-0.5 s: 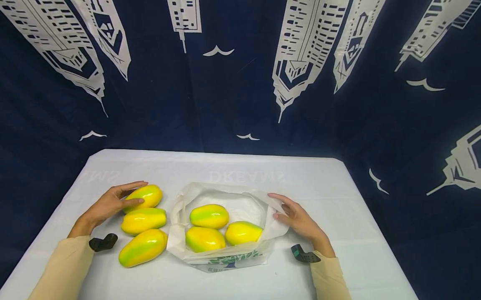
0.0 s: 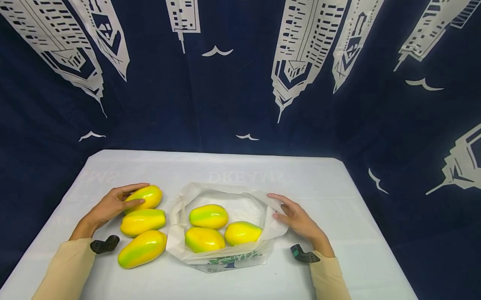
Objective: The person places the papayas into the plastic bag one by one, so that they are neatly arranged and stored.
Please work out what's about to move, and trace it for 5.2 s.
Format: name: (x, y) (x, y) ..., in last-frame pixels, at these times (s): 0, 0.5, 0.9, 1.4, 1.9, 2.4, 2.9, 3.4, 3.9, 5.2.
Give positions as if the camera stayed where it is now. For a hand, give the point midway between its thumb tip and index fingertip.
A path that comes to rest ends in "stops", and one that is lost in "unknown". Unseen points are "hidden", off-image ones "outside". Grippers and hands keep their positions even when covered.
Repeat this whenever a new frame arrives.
yellow-green papaya: (144, 199) (146, 194) (150, 188) (162, 176) (192, 173) (219, 182) (243, 200) (249, 205) (254, 214) (253, 221)
left hand: (152, 193) (155, 187) (159, 181) (173, 170) (202, 171) (230, 182) (255, 198) (261, 203) (266, 212) (268, 217)

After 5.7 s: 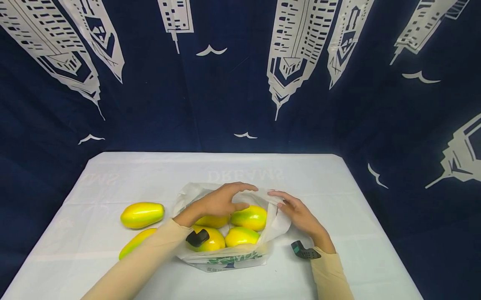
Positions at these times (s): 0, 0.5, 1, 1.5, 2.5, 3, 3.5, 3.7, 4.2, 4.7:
yellow-green papaya: (142, 215) (142, 215) (142, 215) (142, 215) (142, 215) (142, 215) (142, 210) (144, 201) (155, 184) (197, 188)
left hand: (258, 198) (234, 185) (181, 172) (152, 188) (149, 208) (150, 209) (151, 204) (152, 196) (165, 179) (207, 186)

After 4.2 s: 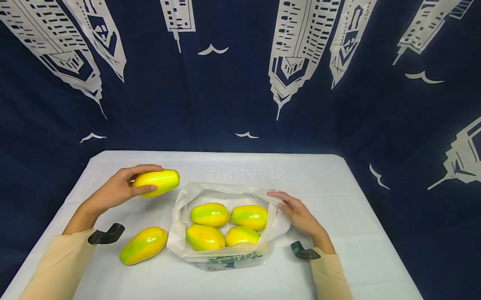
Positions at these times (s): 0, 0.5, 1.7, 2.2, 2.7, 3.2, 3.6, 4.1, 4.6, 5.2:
yellow-green papaya: (156, 183) (198, 187) (230, 197) (237, 197) (246, 198) stops
left hand: (166, 178) (208, 186) (242, 196) (249, 196) (256, 196) (255, 197) (252, 199) (251, 197) (228, 185) (166, 208)

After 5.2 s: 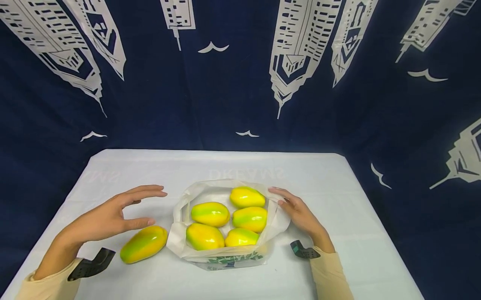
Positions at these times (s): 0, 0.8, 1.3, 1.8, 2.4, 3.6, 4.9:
yellow-green papaya: (144, 244) (144, 244) (138, 246) (137, 248) (136, 215) (214, 185) (213, 191)
left hand: (166, 208) (152, 232) (158, 238) (158, 237) (156, 203) (226, 181) (226, 193)

